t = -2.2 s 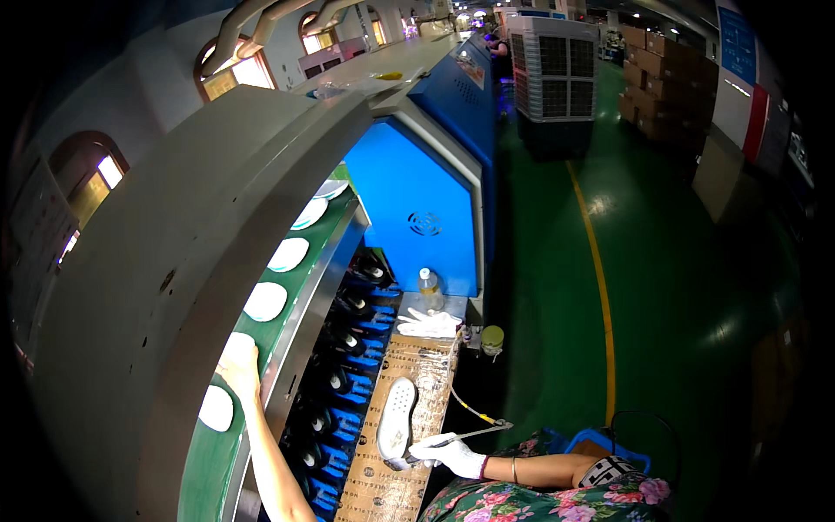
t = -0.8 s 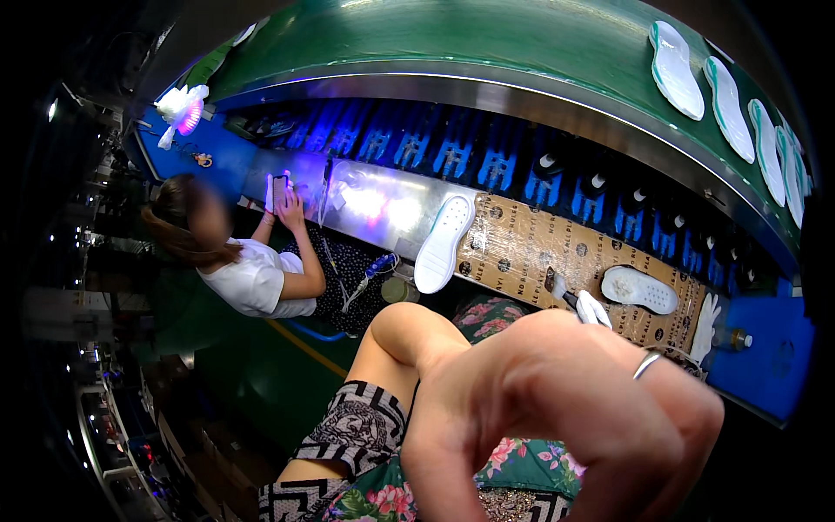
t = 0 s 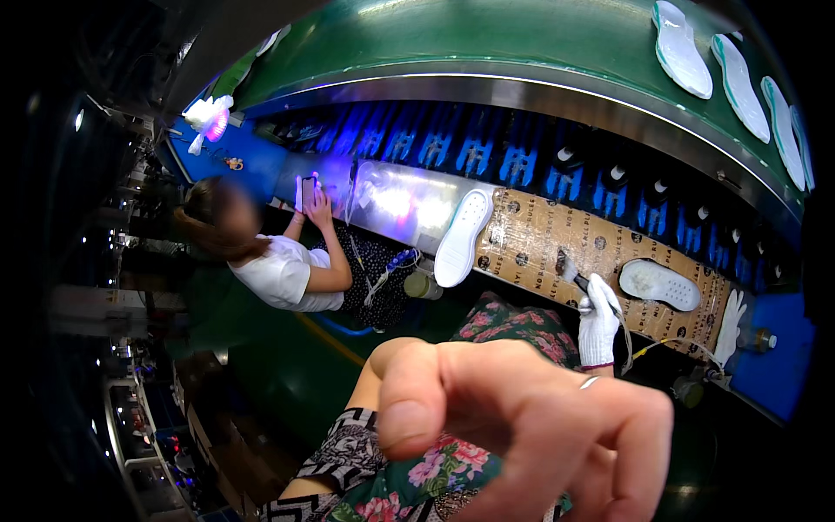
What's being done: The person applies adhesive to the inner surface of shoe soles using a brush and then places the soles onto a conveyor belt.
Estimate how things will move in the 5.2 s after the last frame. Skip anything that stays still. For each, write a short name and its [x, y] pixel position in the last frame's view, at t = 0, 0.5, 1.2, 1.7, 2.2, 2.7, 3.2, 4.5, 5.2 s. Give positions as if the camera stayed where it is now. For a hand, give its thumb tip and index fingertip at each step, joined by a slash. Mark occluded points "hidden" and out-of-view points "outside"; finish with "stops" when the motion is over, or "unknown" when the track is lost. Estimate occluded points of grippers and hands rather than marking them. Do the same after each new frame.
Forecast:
glue brush with feed tube: [579, 279] [606, 296] [583, 289] [577, 281] [585, 276] [576, 264] stops
left hand: [384, 465]/outside [336, 382]/[361, 492] [281, 485]/[292, 511] [231, 484]/[170, 437] [225, 451]/[160, 425] [229, 457]/[139, 407] [221, 464]/[133, 401] [234, 449]/[126, 394] [233, 457]/[141, 411]
right hand: [596, 283]/[594, 275] [620, 301]/[620, 291] [598, 285]/[596, 282] [590, 277]/[589, 274] [598, 273]/[597, 268] [589, 260]/[587, 257] stops

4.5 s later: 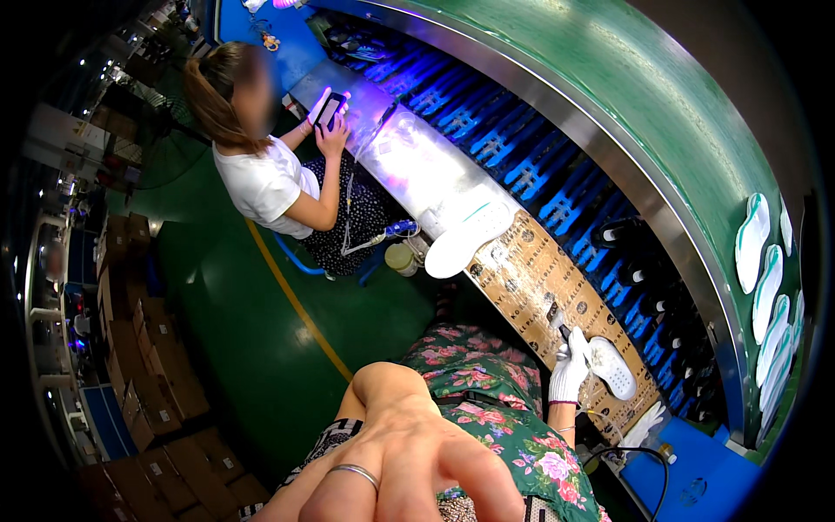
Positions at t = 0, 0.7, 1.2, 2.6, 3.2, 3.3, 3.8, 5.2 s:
glue brush with feed tube: [564, 330] [562, 326] [561, 328] [562, 334] [576, 337] [577, 337] [582, 348] [615, 335]
white sole with teal trim: hidden hidden hidden hidden hidden hidden [552, 40] [538, 288]
right hand: [578, 332]/[576, 331] [575, 330]/[574, 325] [575, 331]/[574, 328] [578, 340]/[578, 338] [589, 337]/[585, 340] [591, 337]/[586, 341] [597, 351]/[595, 347] [627, 348]/[629, 336]

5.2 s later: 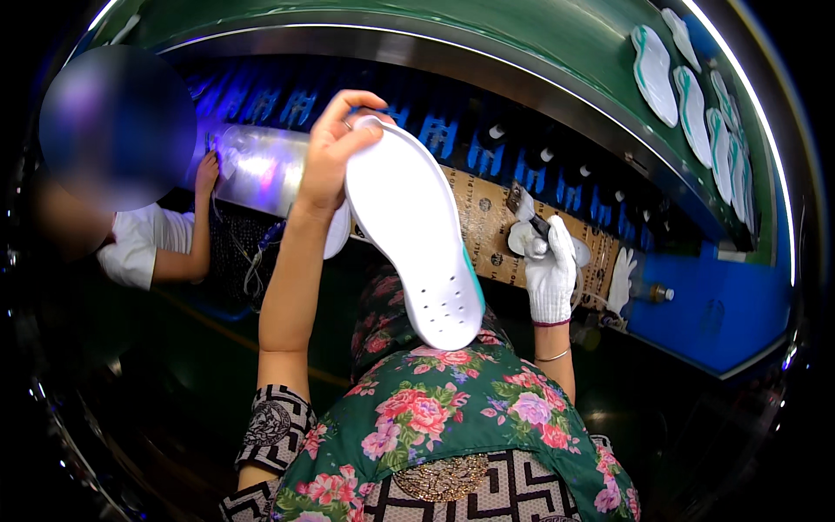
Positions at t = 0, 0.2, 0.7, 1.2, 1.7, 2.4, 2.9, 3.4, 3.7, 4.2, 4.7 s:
glue brush with feed tube: [538, 223] [527, 224] [499, 210] [476, 186] [474, 193] [460, 214] [426, 260] [442, 231] [431, 256] [418, 256] [420, 279]
white sole with teal trim: [412, 232] [433, 250] [445, 224] [459, 226] [441, 216] [414, 184] [391, 162] [401, 151] [423, 156] [450, 182] [447, 203]
left hand: [382, 131]/[385, 108] [417, 167]/[439, 159] [388, 189]/[477, 193] [413, 196]/[473, 196] [387, 186]/[456, 179] [342, 164]/[441, 149] [327, 156]/[434, 148] [344, 126]/[443, 135] [369, 108]/[464, 133] [444, 127]/[472, 146] [481, 165]/[456, 180]
right hand: [558, 230]/[553, 217] [547, 238]/[543, 220] [498, 227]/[505, 209] [480, 224]/[475, 204] [483, 226]/[485, 209] [468, 252]/[462, 227] [440, 286]/[434, 275] [450, 270]/[439, 259] [443, 285]/[435, 272] [439, 289]/[424, 278] [442, 298]/[429, 287]

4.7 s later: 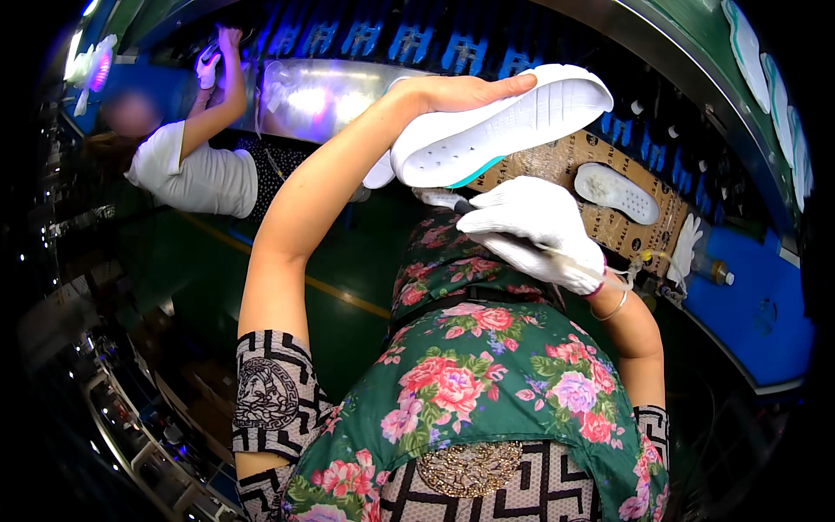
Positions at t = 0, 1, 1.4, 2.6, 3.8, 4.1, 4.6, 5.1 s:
glue brush with feed tube: [463, 207] [529, 135] [519, 146] [559, 106] [535, 179] [537, 188] [510, 188] [506, 220]
white sole with teal trim: [502, 128] [516, 134] [497, 130] [514, 129] [478, 66] [504, 70] [571, 93] [596, 124]
left hand: [539, 84]/[513, 105] [494, 129]/[516, 132] [440, 120]/[501, 110] [485, 141]/[536, 131] [420, 78]/[528, 66] [440, 69]/[541, 65] [491, 33]/[591, 100] [512, 51]/[598, 115]
right hand: [489, 233]/[473, 218] [542, 152]/[540, 137] [530, 169]/[533, 157] [544, 180]/[565, 134] [532, 196]/[528, 179] [523, 219]/[521, 193] [517, 229]/[509, 217] [513, 256]/[511, 244]

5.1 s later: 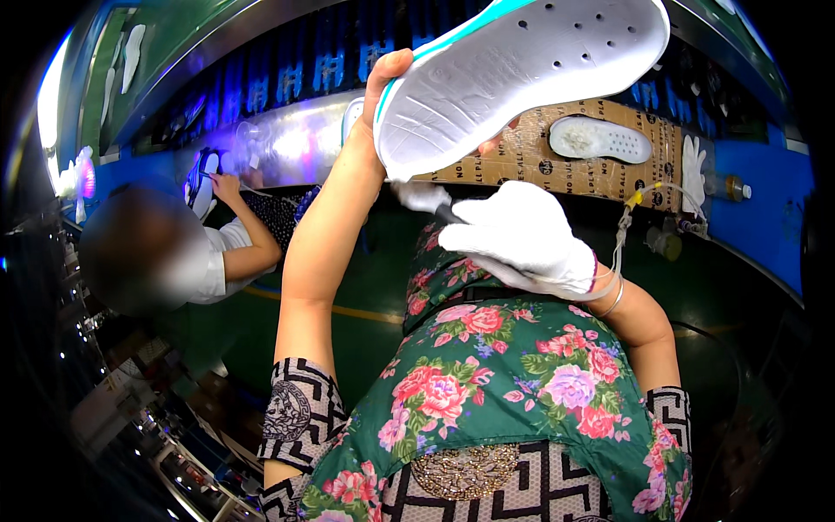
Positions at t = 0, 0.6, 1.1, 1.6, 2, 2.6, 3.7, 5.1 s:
glue brush with feed tube: [446, 213] [444, 192] [505, 101] [589, 180] [588, 201] [573, 198] [575, 196] [548, 143]
white sole with teal trim: [515, 78] [475, 41] [465, 86] [470, 86] hidden hidden hidden hidden
left hand: [382, 50]/[512, 68] [386, 42]/[491, 40] [410, 78]/[486, 71] [346, 159]/[470, 76] outside unknown
right hand: [468, 246]/[455, 236] [471, 213]/[466, 198] [529, 116]/[528, 99] [602, 198]/[600, 183] [599, 210]/[599, 200] [583, 203]/[581, 194] [583, 199]/[580, 191] [566, 134]/[559, 134]

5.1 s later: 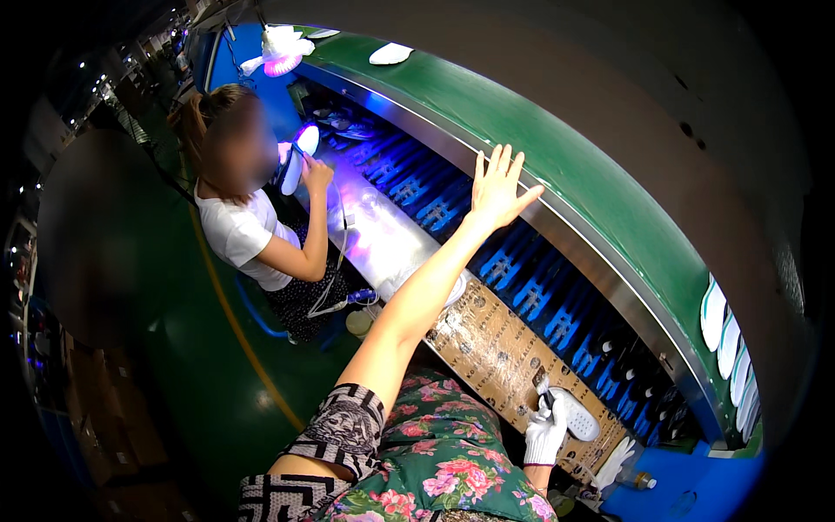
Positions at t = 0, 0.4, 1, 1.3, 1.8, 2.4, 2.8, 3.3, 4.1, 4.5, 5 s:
glue brush with feed tube: [548, 397] [560, 400] [552, 409] [562, 403] [584, 388] [572, 373] [569, 366] [573, 347] [531, 351] [528, 354] [525, 348]
white sole with teal trim: [390, 54] [390, 54] [400, 62] [400, 69] [421, 152] [465, 379] [509, 383] [523, 358] [516, 352] [516, 333] [509, 305]
left hand: [540, 190]/[518, 151] [449, 109]/[428, 86] [409, 77]/[392, 67] [398, 85]/[390, 78] [380, 190]/[371, 181] [495, 299]/[506, 310] [490, 339]/[527, 394] [488, 319]/[546, 340] [496, 317]/[529, 336] [491, 303]/[526, 315] [474, 274]/[531, 313]
right hand: [562, 398]/[558, 396] [572, 402]/[568, 397] [566, 410]/[566, 405] [572, 404]/[570, 401] [597, 392]/[595, 387] [587, 380]/[586, 372] [577, 387]/[582, 372] [560, 367]/[574, 356] [532, 371]/[540, 358] [529, 373]/[536, 364] [506, 379]/[517, 360]

